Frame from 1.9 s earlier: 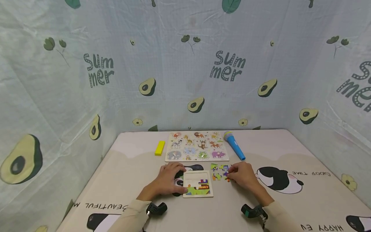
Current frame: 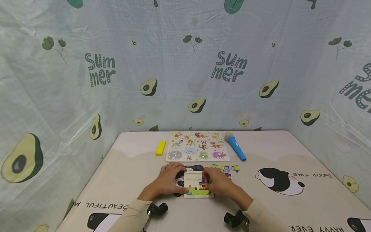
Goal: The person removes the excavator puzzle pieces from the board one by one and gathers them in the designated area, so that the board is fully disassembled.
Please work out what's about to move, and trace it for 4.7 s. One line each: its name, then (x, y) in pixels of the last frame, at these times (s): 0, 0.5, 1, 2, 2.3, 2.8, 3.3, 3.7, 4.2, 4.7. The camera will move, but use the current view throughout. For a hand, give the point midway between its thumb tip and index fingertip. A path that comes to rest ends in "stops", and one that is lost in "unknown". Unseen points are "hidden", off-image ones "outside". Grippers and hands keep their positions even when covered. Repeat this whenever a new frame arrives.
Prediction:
purple and red puzzle piece: (204, 182) (203, 183) (206, 182) (230, 171) (235, 170) (236, 175) stops
right hand: (201, 184) (200, 186) (201, 184) (227, 171) (231, 171) (235, 174) (235, 175) (235, 175) (222, 172) (194, 182)

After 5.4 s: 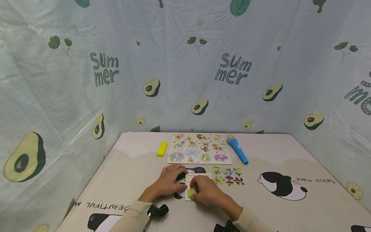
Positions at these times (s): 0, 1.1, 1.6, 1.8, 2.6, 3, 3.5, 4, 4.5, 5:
green and blue corner puzzle piece: (191, 193) (191, 192) (198, 191) (204, 189) (220, 189) stops
right hand: (188, 193) (187, 194) (192, 193) (199, 189) (216, 187) (217, 187) (217, 188) (210, 183) (190, 194) (190, 194)

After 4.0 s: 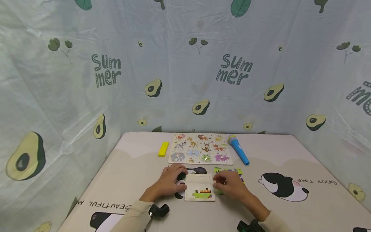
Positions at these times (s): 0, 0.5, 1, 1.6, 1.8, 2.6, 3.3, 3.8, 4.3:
green and orange edge puzzle piece: (200, 195) (197, 194) (197, 193) (198, 193) (201, 189) (219, 181) (231, 185) (231, 190) (231, 190)
right hand: (210, 183) (190, 194) (191, 195) (191, 196) (194, 190) (215, 177) (227, 183) (228, 187) (229, 189)

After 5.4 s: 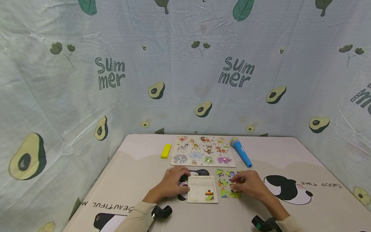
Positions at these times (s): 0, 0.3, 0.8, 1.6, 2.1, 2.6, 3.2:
green and red corner puzzle piece: (210, 195) (210, 195) (209, 194) (210, 194) (217, 189) (235, 184) (246, 191)
right hand: (228, 184) (219, 185) (205, 195) (204, 194) (211, 186) (230, 183) (242, 187)

